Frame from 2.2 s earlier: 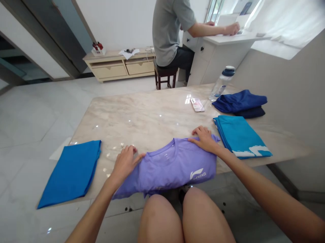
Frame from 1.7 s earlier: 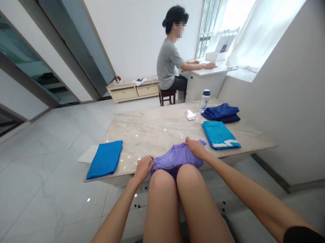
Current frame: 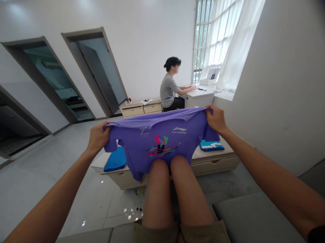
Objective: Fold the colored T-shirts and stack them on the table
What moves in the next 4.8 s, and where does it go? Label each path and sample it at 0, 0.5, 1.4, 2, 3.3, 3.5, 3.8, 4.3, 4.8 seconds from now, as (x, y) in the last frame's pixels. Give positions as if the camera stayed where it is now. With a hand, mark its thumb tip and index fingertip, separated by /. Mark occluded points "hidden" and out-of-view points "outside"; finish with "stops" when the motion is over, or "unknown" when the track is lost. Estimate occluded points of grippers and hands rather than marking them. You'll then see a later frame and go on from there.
purple T-shirt: (161, 140) (166, 155) (166, 155) (165, 154) (165, 151) (164, 153) (165, 153) (165, 153) (163, 151)
left hand: (113, 125)/(115, 125) (130, 161)/(130, 164) (152, 154)/(151, 149) (150, 144)/(148, 140) (147, 160)/(146, 158) (139, 157)/(139, 155) (131, 151)/(130, 150) (135, 151)/(132, 154) (132, 147)/(129, 148)
right hand: (203, 108)/(201, 110) (198, 134)/(199, 136) (178, 147)/(177, 144) (173, 139)/(173, 135) (186, 150)/(184, 147) (193, 143)/(192, 142) (195, 139)/(195, 138) (192, 139)/(199, 139) (191, 135)/(194, 135)

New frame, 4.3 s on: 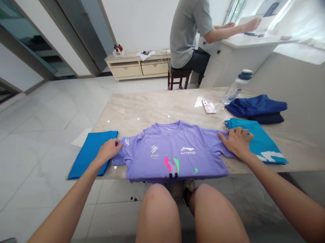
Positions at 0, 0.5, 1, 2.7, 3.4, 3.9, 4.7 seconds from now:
purple T-shirt: (173, 153) (171, 154) (174, 161) (170, 146) (172, 142) (171, 144) (173, 146)
left hand: (122, 144)/(119, 148) (114, 143)/(109, 144) (141, 141)/(141, 137) (146, 112)/(142, 111) (138, 129)/(138, 128) (137, 156)/(144, 157) (146, 139)/(145, 131)
right hand: (220, 133)/(230, 134) (224, 130)/(227, 128) (203, 133)/(200, 129) (189, 107)/(191, 105) (209, 126)/(207, 127) (207, 153)/(200, 155) (202, 134)/(197, 128)

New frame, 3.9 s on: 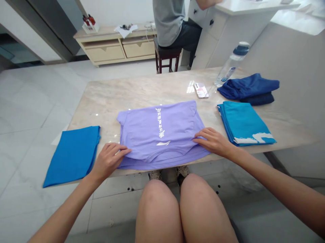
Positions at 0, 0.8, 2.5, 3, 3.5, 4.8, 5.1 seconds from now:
purple T-shirt: (161, 135) (163, 137) (164, 140) (151, 148) (147, 148) (142, 145) (142, 146)
left hand: (124, 152)/(131, 152) (132, 133)/(131, 123) (206, 149)/(203, 150) (167, 161)/(162, 163) (135, 152)/(134, 154) (129, 134)/(127, 137) (130, 132)/(128, 140)
right hand: (200, 141)/(193, 143) (194, 122)/(189, 114) (212, 125)/(209, 132) (181, 109)/(180, 114) (147, 113)/(146, 118) (158, 137)/(163, 139) (156, 136)/(162, 139)

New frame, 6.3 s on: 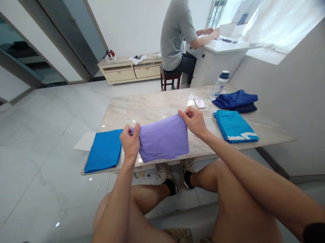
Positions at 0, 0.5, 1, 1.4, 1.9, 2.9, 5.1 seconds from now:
purple T-shirt: (162, 138) (164, 139) (165, 138) (134, 158) (101, 153) stops
left hand: (138, 123)/(132, 136) (148, 132)/(147, 138) (161, 138)/(158, 134) (122, 162)/(118, 156) (99, 178)/(96, 177) (127, 198)/(131, 188) (167, 198)/(154, 188)
right hand: (178, 110)/(185, 118) (171, 126)/(176, 128) (171, 133)/(175, 132) (143, 136)/(148, 138) (114, 129)/(116, 125) (149, 172)/(148, 154) (219, 194)/(217, 180)

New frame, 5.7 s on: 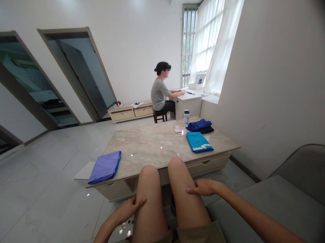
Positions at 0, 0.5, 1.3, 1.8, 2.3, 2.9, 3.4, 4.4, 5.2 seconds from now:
left hand: (146, 198)/(144, 201) (148, 193)/(141, 206) (162, 184)/(166, 200) (158, 195)/(160, 194) unknown
right hand: (186, 191)/(195, 192) (182, 188)/(194, 196) (174, 182)/(173, 192) (181, 191)/(179, 195) (179, 199)/(174, 192) (182, 194)/(186, 176) stops

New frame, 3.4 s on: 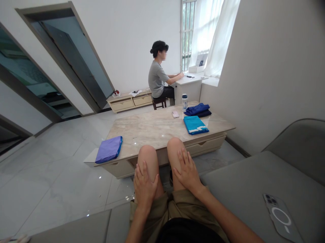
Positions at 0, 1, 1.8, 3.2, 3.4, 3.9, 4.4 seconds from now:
left hand: (154, 173)/(143, 161) (154, 173)/(143, 162) (153, 173)/(143, 162) (153, 195)/(150, 180) stops

